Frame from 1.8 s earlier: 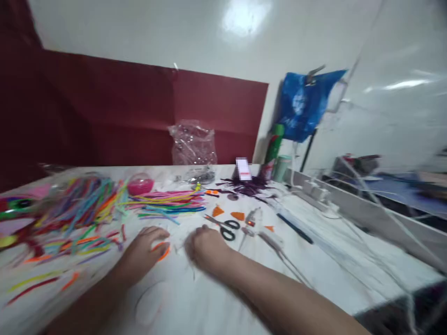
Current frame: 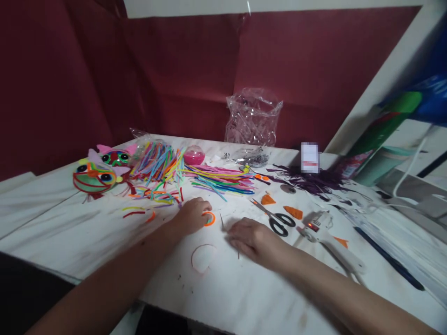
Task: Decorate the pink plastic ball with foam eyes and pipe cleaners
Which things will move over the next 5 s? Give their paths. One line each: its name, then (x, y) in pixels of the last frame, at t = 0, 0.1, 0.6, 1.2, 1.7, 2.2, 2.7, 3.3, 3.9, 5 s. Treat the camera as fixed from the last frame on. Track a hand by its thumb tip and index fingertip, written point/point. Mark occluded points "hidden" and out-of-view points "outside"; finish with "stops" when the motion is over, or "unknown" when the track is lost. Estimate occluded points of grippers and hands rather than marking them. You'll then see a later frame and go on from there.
orange-rimmed craft eye: (209, 219) (209, 220) (222, 232) (223, 235) (230, 242) (231, 238) (232, 240) (232, 240) (232, 240) (237, 235)
orange-rimmed craft eye: hidden hidden (204, 223) (203, 225) (200, 228) (195, 227) (198, 227) stops
white sheet of paper: (234, 218) (234, 218) (234, 218) (234, 218) (234, 218) (234, 218) (234, 218) (234, 218) (272, 191) (239, 194)
left hand: (207, 215)/(211, 212) (209, 213)/(213, 215) (204, 209)/(206, 214) (202, 215)/(210, 217) (197, 227)/(201, 232) (197, 233)/(198, 231) (194, 203)/(197, 208) (196, 211)/(198, 213) (198, 215)/(200, 217) (201, 234)/(203, 226)
right hand: (230, 244)/(222, 245) (217, 259)/(205, 252) (243, 228)/(236, 226) (222, 242)/(217, 235) (238, 246)/(225, 240) (233, 246)/(227, 234) (255, 221)/(247, 220) (255, 227)/(257, 225) (285, 197)/(282, 198) (235, 235)/(232, 231)

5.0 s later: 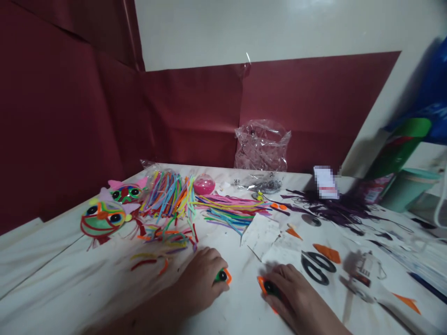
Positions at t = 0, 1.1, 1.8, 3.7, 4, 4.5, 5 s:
pink plastic ball: (204, 185) (208, 184) (251, 299) (228, 247) (250, 265) (253, 270) (258, 271)
orange-rimmed craft eye: (269, 289) (269, 284) hidden (300, 308) (309, 290) (289, 297) (285, 296)
left hand: (225, 287)/(226, 276) (213, 184)/(207, 174) outside/(239, 264) (235, 270)/(217, 222) (252, 290)/(241, 235) (257, 302)/(256, 243) (279, 312)/(255, 246)
right hand: (266, 289)/(261, 282) (275, 276)/(263, 260) outside/(259, 261) (284, 295)/(295, 293) (306, 273)/(299, 269) (284, 296)/(272, 278) (280, 298)/(274, 282)

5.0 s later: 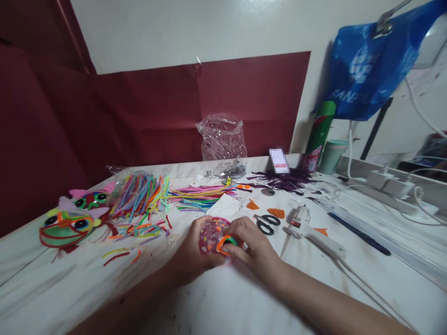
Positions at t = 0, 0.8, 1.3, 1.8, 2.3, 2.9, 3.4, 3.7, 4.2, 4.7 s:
orange-rimmed craft eye: (226, 245) (220, 236) (223, 242) (222, 241) (223, 241) (226, 233) (221, 240) (219, 238) (211, 235) (216, 240)
left hand: (227, 260)/(213, 219) (218, 238)/(207, 215) (224, 253)/(210, 219) (223, 258)/(210, 217) (211, 231)/(211, 214) (211, 226)/(211, 213) (222, 245)/(209, 215) (223, 246)/(212, 218) (214, 239)/(205, 214) (219, 238)/(208, 216)
right hand: (222, 246)/(221, 239) (226, 243)/(221, 229) (228, 246)/(223, 236) (227, 246)/(223, 234) (229, 245)/(224, 234) (230, 237)/(226, 229) (225, 244)/(222, 235) (224, 243)/(219, 233) (220, 243)/(219, 228) (216, 245)/(214, 233)

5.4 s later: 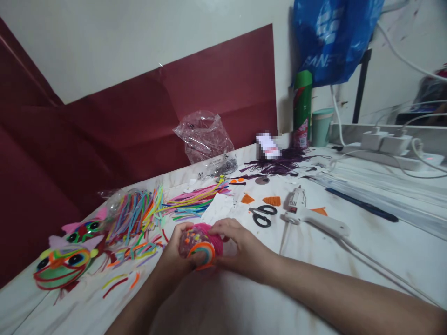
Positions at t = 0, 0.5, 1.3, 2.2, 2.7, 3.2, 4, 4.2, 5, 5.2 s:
orange-rimmed craft eye: (202, 255) (200, 253) (200, 255) (196, 253) (193, 252) (190, 249) stops
white hot glue gun: (307, 215) (307, 215) (307, 215) (307, 215) (306, 213) (255, 239) (247, 257) stops
right hand: (212, 258)/(205, 235) (208, 263)/(202, 239) (211, 259)/(215, 261) (279, 178)/(279, 185) (322, 223)/(316, 221) (246, 260)/(245, 266) (252, 271)/(231, 260) (252, 271)/(233, 263) (251, 276)/(247, 277) (251, 275)/(248, 279)

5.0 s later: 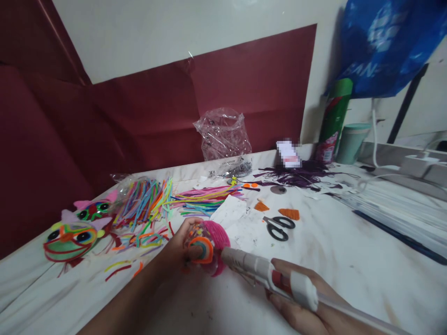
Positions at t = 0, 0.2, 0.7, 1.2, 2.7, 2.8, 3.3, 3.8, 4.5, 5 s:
white hot glue gun: (272, 275) (271, 273) (272, 275) (272, 273) (272, 274) (273, 274) (273, 275) (271, 279) (288, 264) (313, 255)
right hand: (273, 294)/(266, 293) (274, 292)/(268, 296) (277, 294)/(271, 300) (276, 288)/(270, 296) (280, 294)/(267, 297) (281, 293)/(264, 294) (280, 297)/(255, 285) (277, 294)/(256, 290) (283, 282)/(271, 273) unknown

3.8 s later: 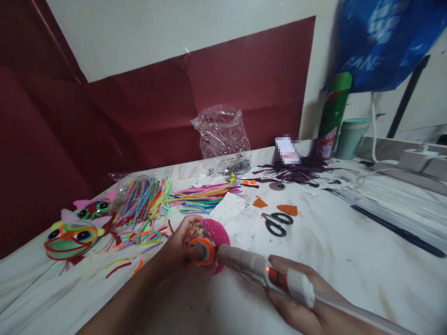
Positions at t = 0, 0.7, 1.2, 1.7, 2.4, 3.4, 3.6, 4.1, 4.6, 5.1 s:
white hot glue gun: (267, 274) (284, 259) (310, 250) (333, 242) (349, 252) stops
left hand: (206, 251)/(202, 223) (207, 246)/(201, 223) (205, 246)/(201, 222) (206, 246)/(202, 223) (207, 239)/(201, 219) (207, 236)/(200, 220) (208, 237)/(200, 220) (207, 237)/(199, 220) (210, 239)/(200, 220) (210, 240)/(200, 221)
right hand: (273, 288)/(253, 285) (279, 277)/(268, 268) unknown

